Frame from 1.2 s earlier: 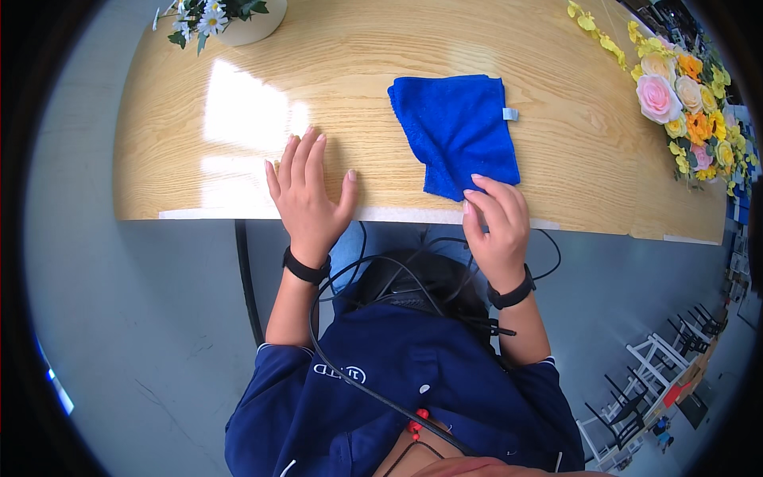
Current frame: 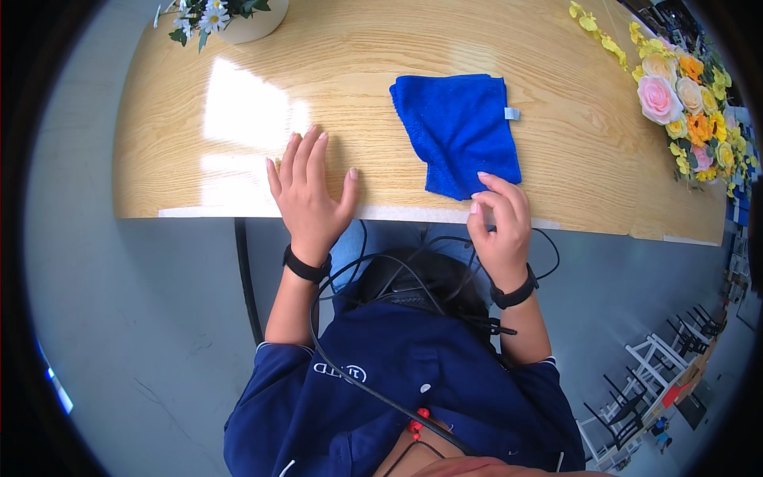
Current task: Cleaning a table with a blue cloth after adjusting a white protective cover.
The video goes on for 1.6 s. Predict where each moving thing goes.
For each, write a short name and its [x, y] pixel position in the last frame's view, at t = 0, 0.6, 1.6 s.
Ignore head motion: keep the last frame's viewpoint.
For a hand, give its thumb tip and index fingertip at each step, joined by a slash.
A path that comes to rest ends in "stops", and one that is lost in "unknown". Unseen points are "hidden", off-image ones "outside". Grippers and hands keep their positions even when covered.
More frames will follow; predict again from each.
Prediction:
right hand: [479, 204]/[480, 198] [507, 202]/[505, 194] [596, 245]/[584, 243]

